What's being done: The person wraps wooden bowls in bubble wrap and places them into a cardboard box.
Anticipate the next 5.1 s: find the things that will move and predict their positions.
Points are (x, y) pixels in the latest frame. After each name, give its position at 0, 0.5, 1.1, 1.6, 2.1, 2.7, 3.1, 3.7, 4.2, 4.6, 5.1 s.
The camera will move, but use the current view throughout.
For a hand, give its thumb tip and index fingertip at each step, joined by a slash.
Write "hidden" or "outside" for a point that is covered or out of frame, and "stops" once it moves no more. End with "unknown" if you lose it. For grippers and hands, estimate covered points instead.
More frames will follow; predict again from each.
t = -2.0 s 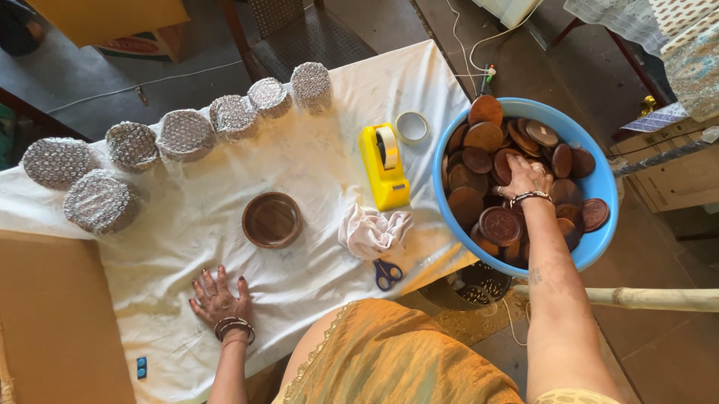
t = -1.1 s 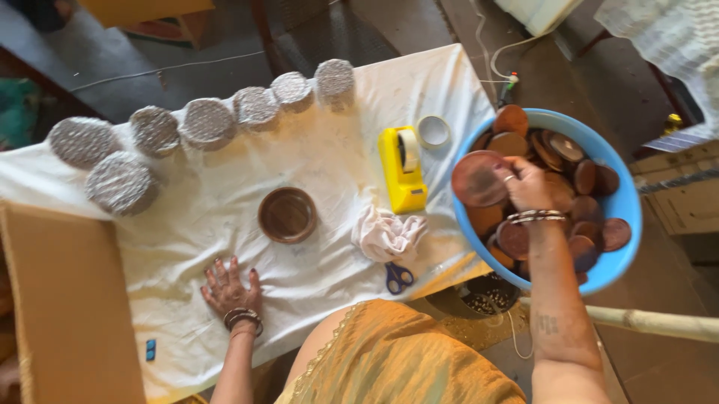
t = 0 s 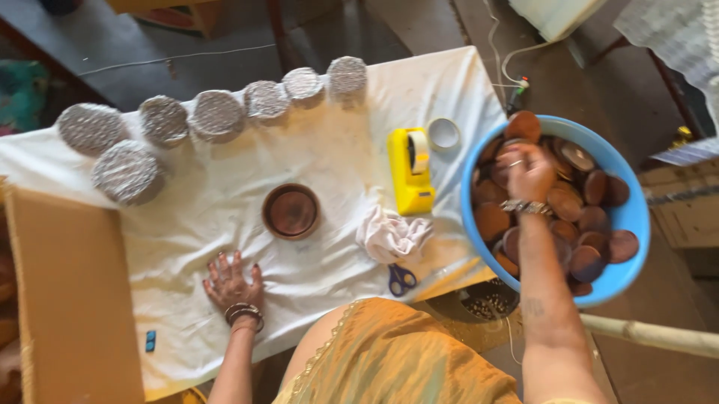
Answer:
carved wooden coaster: hidden hidden hidden hidden hidden hidden (551, 164) (364, 226) (293, 212) stops
left hand: (255, 267)/(236, 251) (253, 263)/(235, 247) (253, 261)/(235, 245) (251, 259)/(233, 245) (252, 259)/(234, 245) (254, 259)/(237, 244) (235, 237)/(226, 227) (348, 224)/(359, 211) (276, 225)/(261, 206) (288, 232)/(261, 209) (287, 232)/(255, 206)
right hand: (512, 150)/(510, 148) (550, 169)/(560, 146) (553, 169)/(572, 156) (512, 218)/(506, 196) (553, 195)/(579, 183) (550, 194)/(590, 166) (559, 189)/(568, 183) (393, 247)/(388, 241) (427, 233)/(426, 226) (511, 199)/(516, 193) (514, 201)/(532, 197)

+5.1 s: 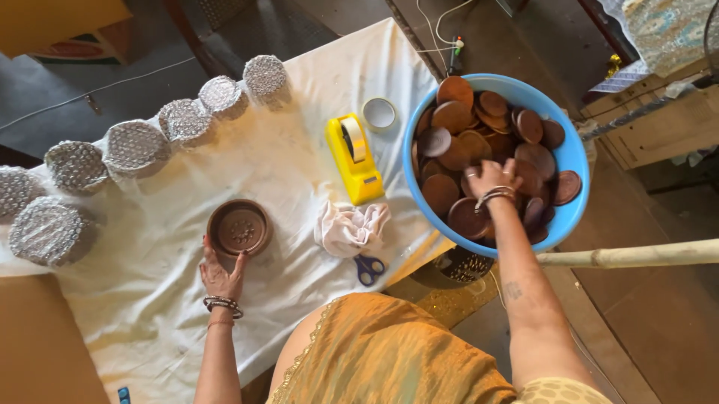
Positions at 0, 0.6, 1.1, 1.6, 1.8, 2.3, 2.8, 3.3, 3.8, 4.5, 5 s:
dark brown wooden coaster: hidden (536, 159) (551, 142) (264, 239) (239, 227) stops
left hand: (246, 253)/(204, 235) (247, 254)/(207, 236) (256, 256)/(216, 239) (242, 254)/(221, 239) (245, 255)/(220, 240) (240, 255)/(212, 238) (232, 250)/(202, 233) (233, 249)/(204, 234) stops
right hand: (466, 169)/(483, 161) (523, 162)/(555, 154) (553, 144)/(567, 156) (292, 221)/(289, 214) (295, 230)/(296, 223) (463, 159)/(471, 150) (486, 180)/(499, 154) (475, 205)/(492, 175) (453, 188)/(467, 162) (479, 163)/(489, 157) (484, 136)/(494, 122)

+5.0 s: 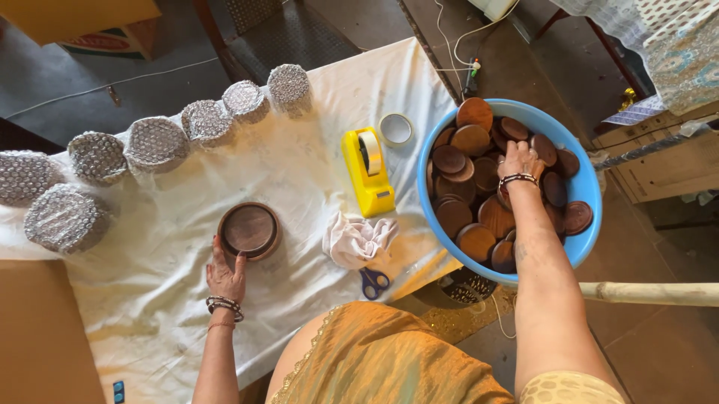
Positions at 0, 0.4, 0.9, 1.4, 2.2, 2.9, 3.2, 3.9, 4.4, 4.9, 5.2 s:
light brown wooden coaster: hidden hidden (452, 152) (264, 235) (254, 233) (251, 221) stops
left hand: (244, 254)/(216, 235) (244, 255)/(217, 236) (245, 256)/(219, 237) (246, 252)/(230, 235) (259, 242)/(236, 221) (245, 255)/(220, 242) stops
right hand: (499, 158)/(510, 145) (502, 151)/(512, 151) (481, 151)/(473, 151) (295, 218)/(293, 223) (418, 195)/(414, 194) (506, 191)/(504, 177) (472, 192)/(482, 170) (528, 185)/(547, 171) (469, 201)/(490, 181) (456, 118)/(486, 78) (444, 137)/(457, 110)

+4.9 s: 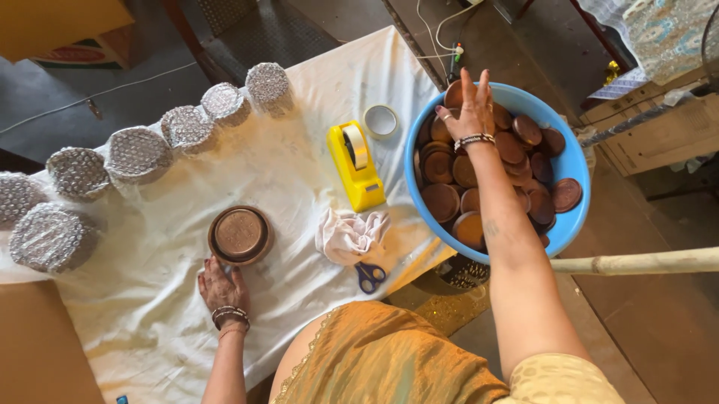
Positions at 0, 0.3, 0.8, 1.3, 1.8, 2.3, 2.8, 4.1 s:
patterned wooden coaster: hidden hidden hidden hidden hidden (483, 151) (483, 151) (431, 155)
right hand: (438, 112)/(464, 69) (427, 132)/(438, 103) (493, 185)/(479, 173) (472, 133)/(483, 109) (459, 166)/(457, 141) (492, 186)/(496, 174) (504, 172)/(518, 167) (449, 143)/(455, 133)

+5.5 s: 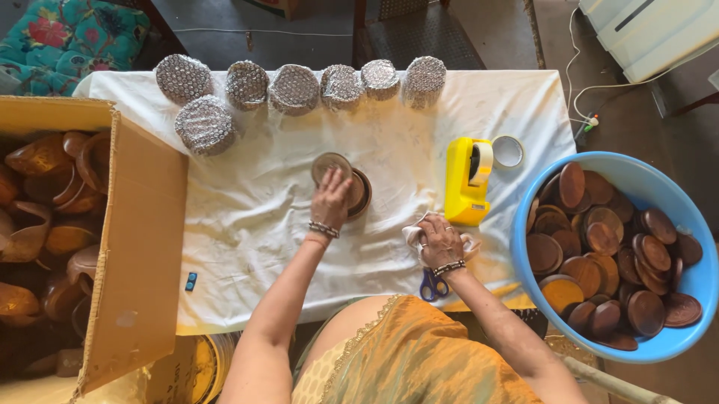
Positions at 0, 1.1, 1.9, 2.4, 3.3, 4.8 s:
patterned wooden coaster: (331, 172) (341, 186) (329, 184) stops
sheet of clear bubble wrap: hidden hidden hidden hidden (94, 387) (111, 384)
left hand: (342, 191)/(348, 176) (371, 203)/(362, 172) (316, 232)/(296, 210) (320, 247)/(306, 222) (138, 364)/(70, 396) (138, 397)/(134, 398)
right hand: (423, 235)/(420, 224) (420, 234)/(420, 226) (417, 232)/(416, 223) (424, 227)/(423, 220) (336, 226)/(331, 217) (167, 399)/(151, 403)

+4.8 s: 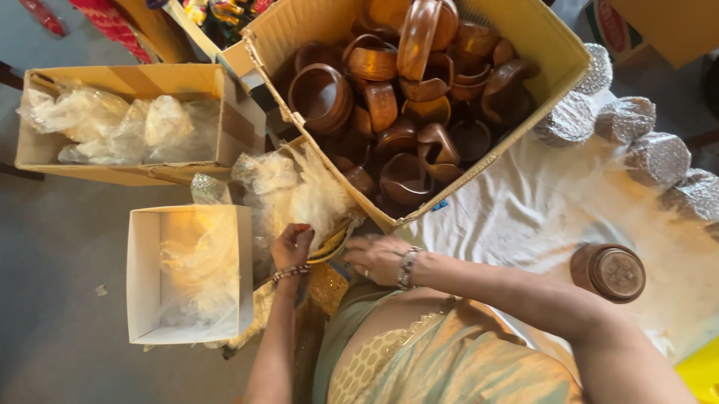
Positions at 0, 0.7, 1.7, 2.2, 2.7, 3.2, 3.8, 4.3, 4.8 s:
sheet of clear bubble wrap: (309, 208) (311, 206) (301, 206) (300, 212) (314, 214) (385, 250) (485, 241) (567, 284) (561, 306)
left hand: (311, 232)/(308, 229) (310, 243)/(307, 240) (271, 240)/(268, 241) (287, 240)/(281, 230) (305, 235)/(283, 208) (317, 227)/(279, 203) (427, 197)/(439, 193) (536, 321)/(528, 305) (534, 273)/(523, 267)
right hand: (358, 267)/(346, 257) (336, 241)/(327, 230) (343, 215)/(339, 197) (323, 239)/(314, 212) (330, 237)/(329, 229) (424, 220)/(413, 202) (524, 265)/(524, 262) (590, 316)/(585, 296) (597, 325)/(603, 308)

